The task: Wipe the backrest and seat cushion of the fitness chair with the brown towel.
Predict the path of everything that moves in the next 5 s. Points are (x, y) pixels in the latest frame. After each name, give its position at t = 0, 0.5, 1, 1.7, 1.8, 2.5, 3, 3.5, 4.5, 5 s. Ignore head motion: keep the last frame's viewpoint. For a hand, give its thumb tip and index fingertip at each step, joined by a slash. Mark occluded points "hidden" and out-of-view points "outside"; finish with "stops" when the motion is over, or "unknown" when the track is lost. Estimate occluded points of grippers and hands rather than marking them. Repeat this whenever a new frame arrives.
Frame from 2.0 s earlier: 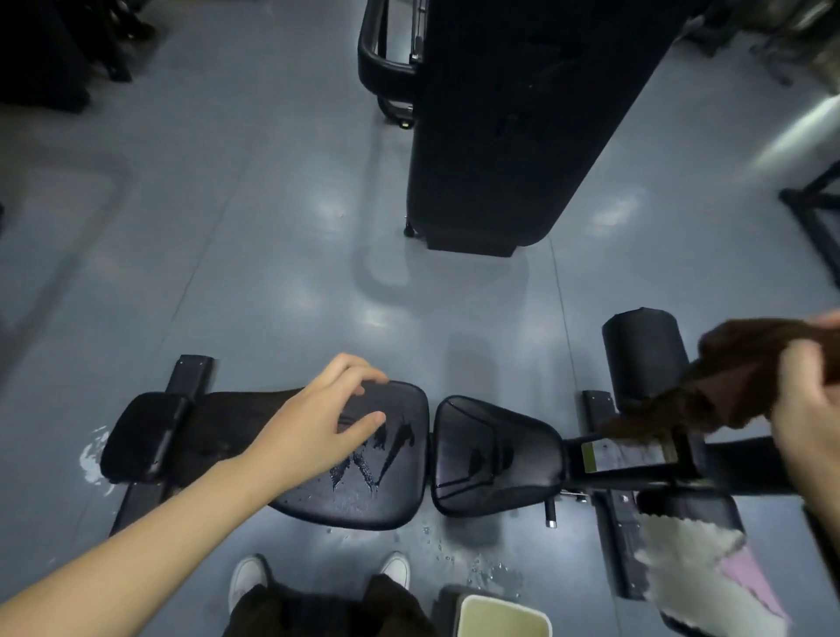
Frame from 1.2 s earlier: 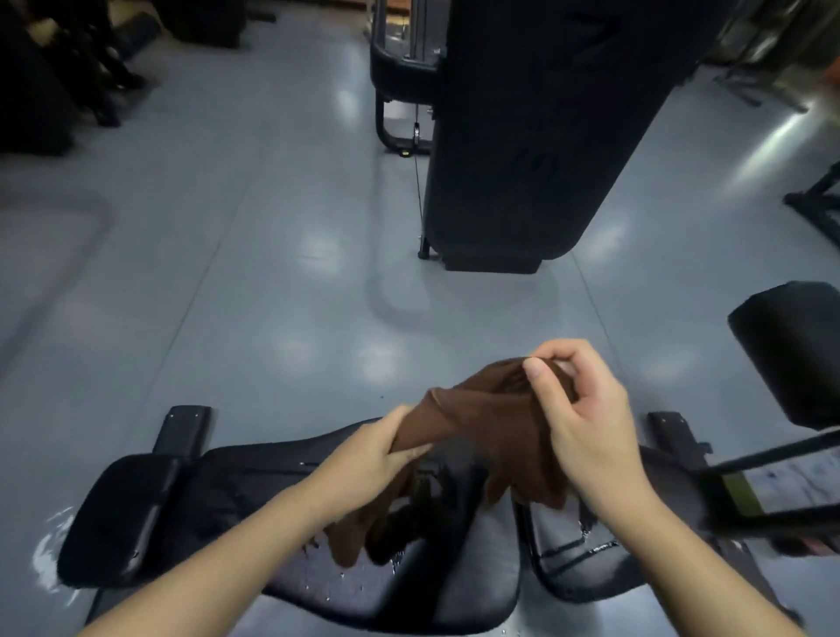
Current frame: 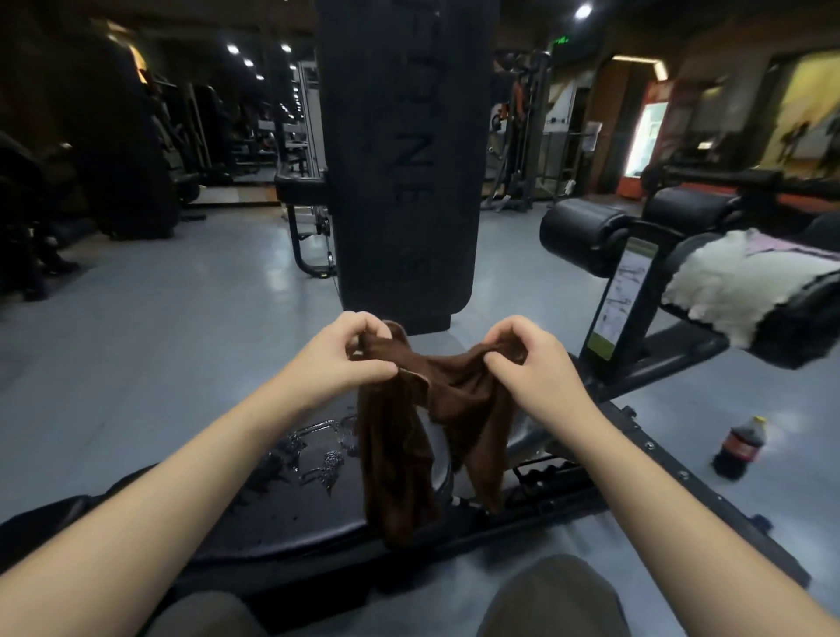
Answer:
brown towel: (440, 401) (464, 421) (507, 440) (550, 456) (542, 436) (490, 410) (491, 419) (491, 422) (538, 425) (504, 422)
left hand: (397, 371)/(389, 349) (428, 388)/(424, 388) (500, 378)/(508, 366) (504, 405)/(491, 399) (501, 378)/(492, 377) (470, 434)/(475, 420) (441, 441)/(437, 426) (441, 440)/(435, 427) (443, 438)/(439, 420) (444, 437)/(439, 421)
right hand: (492, 357)/(488, 351) (533, 380)/(513, 372) (589, 462)/(597, 436) (589, 384)/(601, 395) (578, 365)/(586, 375) (490, 395)/(506, 376) (474, 393)/(495, 371) (468, 398)/(477, 374) (551, 386)/(565, 370) (454, 419)/(455, 396)

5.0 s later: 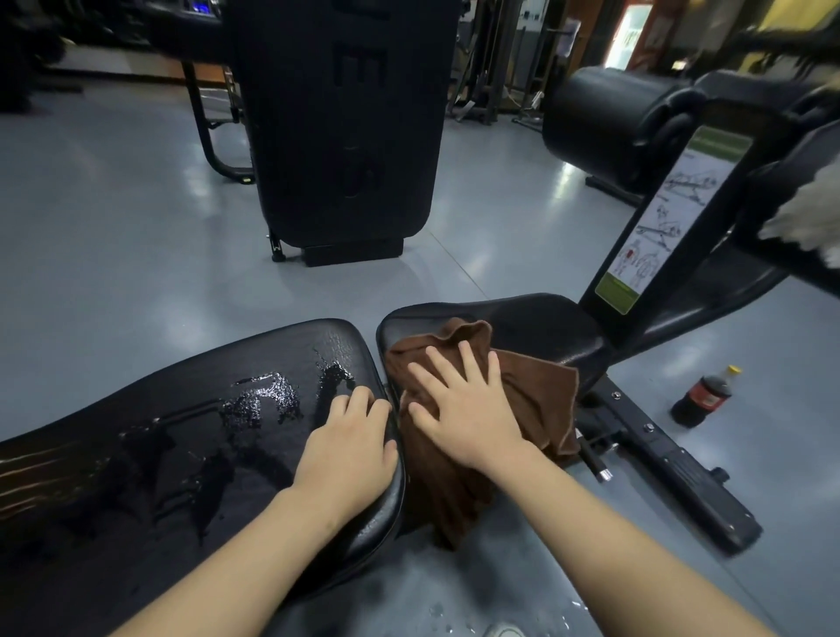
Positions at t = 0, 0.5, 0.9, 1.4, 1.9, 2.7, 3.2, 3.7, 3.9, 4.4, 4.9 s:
brown towel: (486, 407) (492, 372) (459, 376) (513, 387) (502, 371) (440, 352) (519, 347) (509, 380) (505, 402) (489, 437) (480, 472)
right hand: (412, 405)/(414, 364) (467, 312)/(481, 294) (393, 357)/(390, 325) (507, 340)/(509, 312) (456, 317)/(468, 300) (415, 303)/(429, 303) (532, 301)/(557, 291) (534, 374)/(588, 373) (523, 395)/(558, 372) (465, 483)/(476, 408) (433, 484)/(435, 411)

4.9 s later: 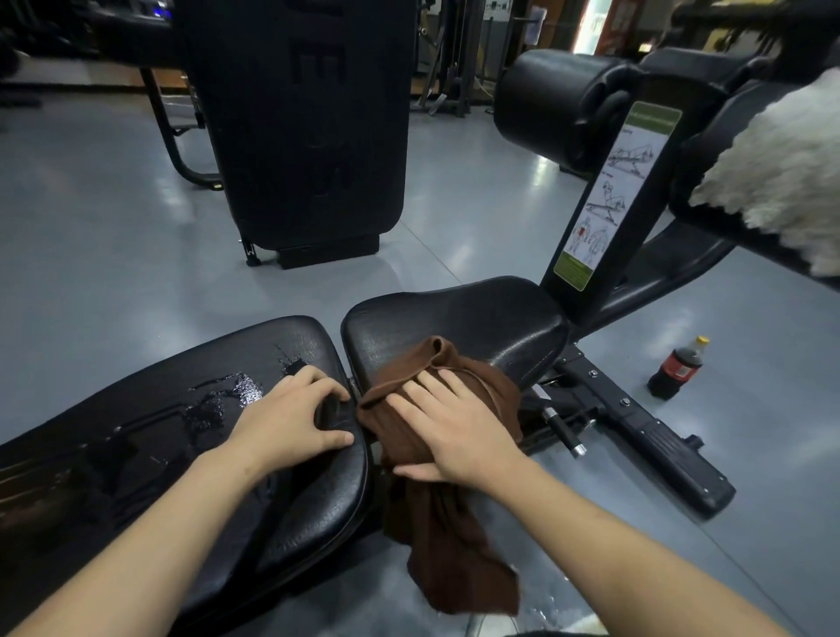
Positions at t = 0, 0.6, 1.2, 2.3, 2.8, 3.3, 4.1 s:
brown towel: (444, 453) (501, 370) (434, 406) (444, 390) (442, 413) (315, 470) (298, 478)
left hand: (356, 432)/(350, 395) (356, 432)/(350, 395) (355, 433)/(332, 388) (375, 426)/(363, 378) (429, 426)/(404, 411) (301, 450)/(275, 443) (163, 569)/(146, 540)
right hand: (398, 468)/(397, 397) (470, 372)/(466, 342) (375, 414)/(363, 391) (416, 372)/(415, 339) (469, 380)/(451, 368) (332, 385)/(318, 364) (213, 488)/(233, 409)

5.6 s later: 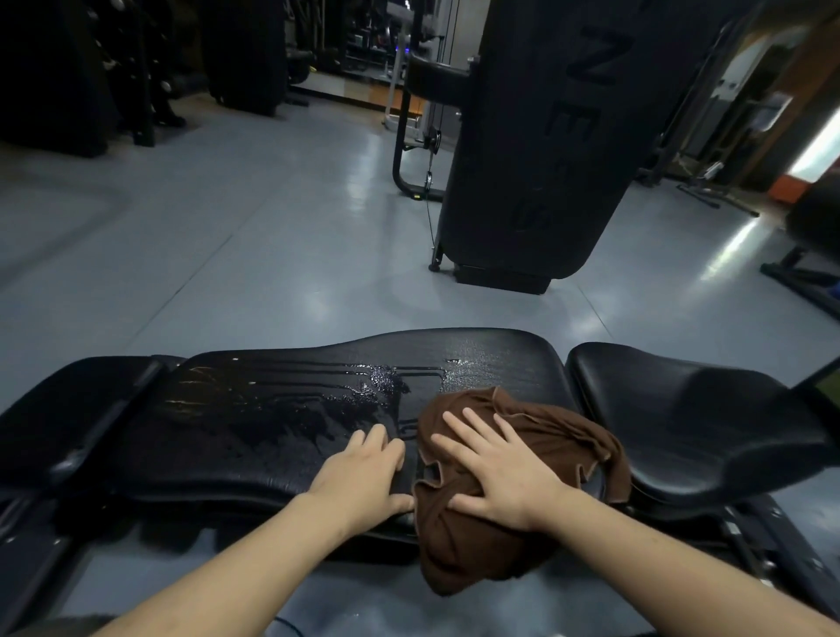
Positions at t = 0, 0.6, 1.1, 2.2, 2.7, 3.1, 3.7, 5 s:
brown towel: (512, 473) (475, 417) (486, 438) (511, 417) (548, 465) (526, 435) (502, 380) (485, 388)
left hand: (419, 499)/(397, 465) (418, 498)/(395, 453) (412, 510)/(391, 465) (400, 520)/(391, 464) (404, 519)/(395, 467) (399, 517)/(396, 462) (394, 503)/(396, 457) (388, 432)/(381, 408)
right hand: (450, 500)/(434, 431) (428, 377)/(447, 339) (426, 450)/(418, 396) (481, 400)/(493, 363) (511, 465)/(518, 412) (499, 384)/(536, 355) (474, 333)/(492, 334) (437, 348)/(457, 323)

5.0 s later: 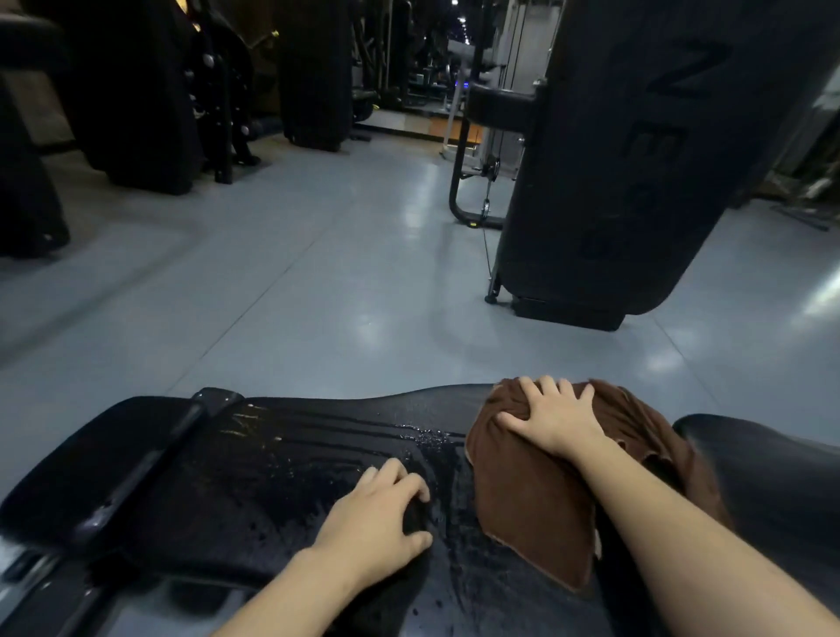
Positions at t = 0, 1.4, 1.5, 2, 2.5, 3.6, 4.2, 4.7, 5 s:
brown towel: (558, 466) (510, 440) (521, 442) (594, 462) (645, 565) outside (483, 610) (451, 546) (412, 571)
left hand: (436, 529)/(429, 493) (433, 522)/(414, 481) (432, 521)/(414, 481) (431, 521)/(421, 483) (456, 554)/(454, 511) (416, 581)/(410, 529) (336, 572)/(344, 523) (354, 552)/(366, 519) (388, 562)/(376, 521)
right hand: (498, 412)/(522, 379) (493, 393)/(518, 387) (511, 392)/(536, 387) (588, 434)/(632, 411) (616, 551)/(653, 499) outside/(500, 570) outside/(391, 501) (345, 528)/(366, 454) (398, 512)/(398, 455)

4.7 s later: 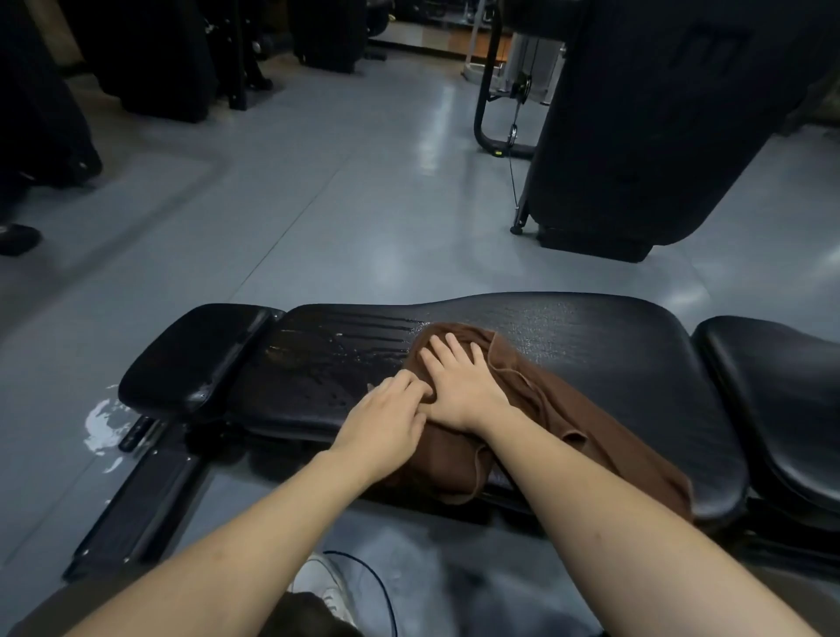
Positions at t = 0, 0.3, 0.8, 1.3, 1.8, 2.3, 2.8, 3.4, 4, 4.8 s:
brown towel: (499, 414) (472, 423) (507, 425) (494, 416) (438, 379) (411, 368) (425, 408) (365, 368) (347, 365) (403, 415)
left hand: (425, 409)/(432, 387) (453, 417)/(439, 390) (532, 398)/(502, 356) (511, 389)/(493, 350) (449, 344)/(442, 316) (424, 345)/(413, 318) (420, 423)/(423, 383) (375, 342)/(370, 316) (359, 379)/(355, 349) (432, 481)/(466, 432)
right hand: (411, 398)/(423, 345) (462, 378)/(458, 338) (573, 396)/(561, 357) (588, 389)/(572, 353) (538, 366)/(533, 337) (535, 370)/(533, 336) (534, 368)/(533, 335) (470, 377)/(463, 341) (470, 377)/(463, 341) (474, 372)/(463, 344)

